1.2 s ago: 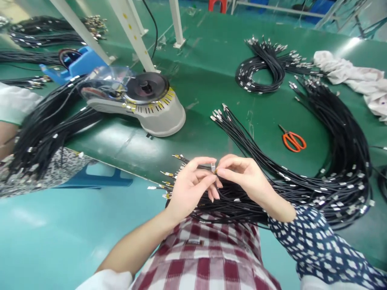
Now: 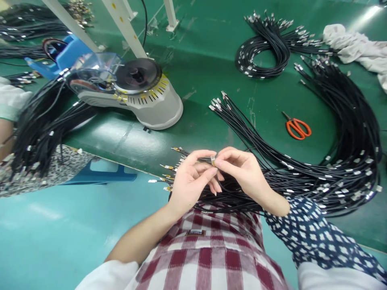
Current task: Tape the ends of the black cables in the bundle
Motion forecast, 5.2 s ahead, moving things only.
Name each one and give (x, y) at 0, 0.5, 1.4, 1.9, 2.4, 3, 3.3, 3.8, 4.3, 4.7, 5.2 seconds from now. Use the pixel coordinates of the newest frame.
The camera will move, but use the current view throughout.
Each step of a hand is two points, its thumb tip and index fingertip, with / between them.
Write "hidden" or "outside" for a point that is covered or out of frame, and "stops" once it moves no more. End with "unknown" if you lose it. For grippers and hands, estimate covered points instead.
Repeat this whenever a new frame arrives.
orange-handled scissors: (297, 127) (297, 127) (297, 127) (297, 127) (297, 127) (297, 127) (297, 127) (297, 127) (296, 128) (294, 126) (298, 155)
black cable with metal plug: (217, 177) (216, 177) (218, 181) (219, 181) (219, 184) (208, 169) hidden hidden hidden hidden hidden
black cable with metal plug: hidden hidden hidden hidden hidden hidden (248, 138) (212, 180) (203, 176) (219, 176) (230, 171)
piece of yellow tape: hidden hidden hidden hidden hidden hidden hidden (217, 161) (240, 162) (258, 163) (281, 163)
left hand: (219, 167)/(214, 155) (219, 168)/(213, 161) (220, 170)/(215, 174) (222, 172)/(212, 171) (220, 170)/(218, 172) (207, 171)/(205, 177) (211, 150)/(210, 139) (215, 171)/(212, 152) (210, 171)/(207, 167) (224, 173)/(220, 172) (234, 176)/(233, 176)
right hand: (215, 161)/(218, 166) (216, 162)/(219, 168) (218, 162)/(219, 168) (219, 164)/(220, 169) (215, 164)/(215, 168) (248, 127)/(247, 132) (249, 139)/(249, 142) (220, 162)/(228, 156) (302, 124)/(300, 119) (297, 129)/(295, 129) (298, 154)/(279, 157)

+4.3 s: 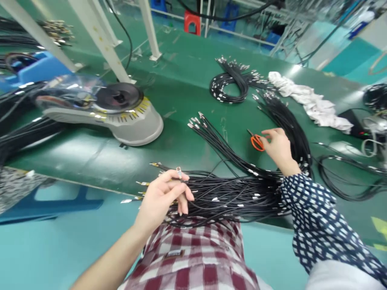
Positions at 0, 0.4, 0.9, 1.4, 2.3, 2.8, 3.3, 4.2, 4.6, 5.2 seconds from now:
orange-handled scissors: (257, 142) (255, 140) (253, 162) (257, 202) (253, 212) (254, 213) (251, 215) (242, 209) (242, 211) (239, 207)
black cable with metal plug: (181, 187) (195, 185) (204, 180) (217, 193) (218, 202) (218, 201) (217, 202) (213, 199) (215, 204) (215, 204)
piece of yellow tape: (212, 171) (227, 171) (244, 170) hidden hidden hidden hidden hidden hidden hidden
left hand: (187, 182)/(185, 179) (199, 182)/(196, 182) (208, 184)/(208, 184) (214, 192)/(221, 195) (210, 203)/(223, 203) (209, 202)/(221, 202) (212, 201)/(216, 204) (211, 197)/(214, 200) (220, 205)/(221, 206) (218, 207)/(217, 207)
right hand: (260, 139)/(259, 135) (258, 143)/(257, 143) (253, 162)/(242, 165) (252, 220)/(247, 202) (247, 225)/(266, 220) (247, 225)/(266, 221) (243, 229)/(264, 223) (235, 220)/(250, 213) (238, 213)/(253, 214) (233, 209)/(251, 209)

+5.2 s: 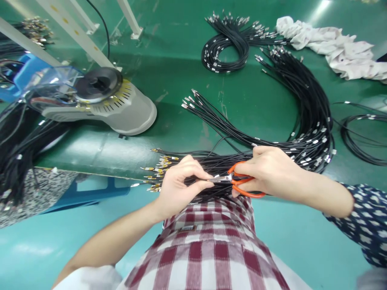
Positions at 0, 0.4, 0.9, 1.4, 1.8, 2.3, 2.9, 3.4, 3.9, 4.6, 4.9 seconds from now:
orange-handled scissors: (238, 181) (239, 135) (230, 100) (240, 112) stops
black cable with metal plug: (210, 180) (196, 156) (185, 137) (185, 138) (189, 143) (186, 146) (184, 167) (179, 170) (178, 173) stops
piece of yellow tape: hidden hidden hidden hidden hidden hidden (185, 152) (175, 154) (174, 160) stops
left hand: (214, 182)/(212, 182) (200, 155)/(197, 162) (179, 117)/(177, 125) (181, 127)/(187, 133) (183, 139)/(190, 146) (177, 141)/(176, 142) (186, 159)/(184, 150) (178, 160)/(176, 145) (179, 163)/(179, 146) stops
right hand: (230, 183)/(251, 181) (227, 139)/(238, 137) (221, 101)/(228, 99) (239, 110)/(240, 108) (247, 107)/(240, 106) (250, 103)/(243, 105) (185, 153)/(192, 146) (175, 156)/(180, 147) (173, 159)/(181, 151) stops

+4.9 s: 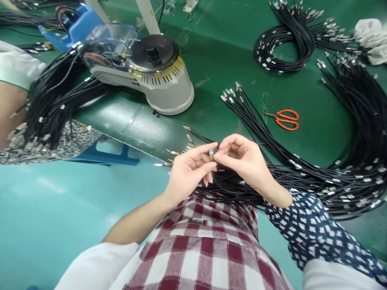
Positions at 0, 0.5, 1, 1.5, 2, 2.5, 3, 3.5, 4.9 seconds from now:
black cable with metal plug: hidden hidden hidden hidden hidden hidden hidden (252, 125) (215, 155)
piece of yellow tape: (212, 157) (213, 158) (215, 157) (217, 159) (219, 158) (220, 163) (207, 151) hidden hidden
left hand: (219, 162)/(218, 144) (216, 157)/(219, 149) (220, 163)/(209, 164) (220, 160)/(215, 165) (221, 163)/(215, 165) (224, 164)/(221, 170) (213, 156)/(211, 151) (197, 153)/(190, 167) (215, 144)/(223, 136)
right hand: (213, 155)/(222, 150) (213, 157)/(223, 153) (219, 156)/(229, 150) (222, 156)/(236, 150) (223, 158)/(243, 152) (224, 161)/(236, 146) (257, 126)/(257, 123) (255, 125)/(255, 129) (213, 142)/(210, 146)

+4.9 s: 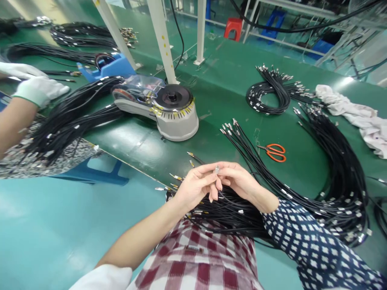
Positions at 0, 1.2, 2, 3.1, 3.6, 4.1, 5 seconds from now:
piece of yellow tape: hidden (195, 101) (215, 141) (215, 175) stops
left hand: (219, 173)/(225, 166) (212, 173)/(214, 172) (214, 174)/(211, 165) (216, 177)/(215, 167) (216, 176)/(214, 167) (216, 178)/(215, 168) (218, 178)/(211, 172)
right hand: (216, 171)/(213, 175) (198, 95)/(198, 98) (217, 139)/(217, 140) (217, 175)/(218, 178) stops

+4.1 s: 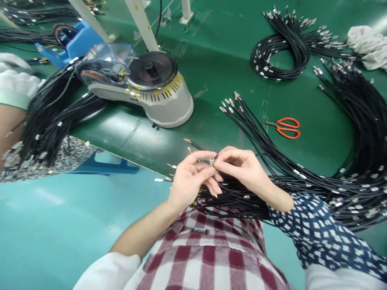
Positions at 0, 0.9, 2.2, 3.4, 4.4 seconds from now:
black cable with metal plug: hidden hidden hidden (253, 134) (222, 186)
left hand: (216, 167)/(215, 155) (217, 167)/(210, 160) (224, 174)/(219, 172) (206, 164)/(207, 164) (224, 172)/(220, 154)
right hand: (215, 164)/(217, 168) (219, 162)/(217, 166) (219, 167)/(221, 169) (249, 135)/(251, 134) (241, 167)/(242, 155)

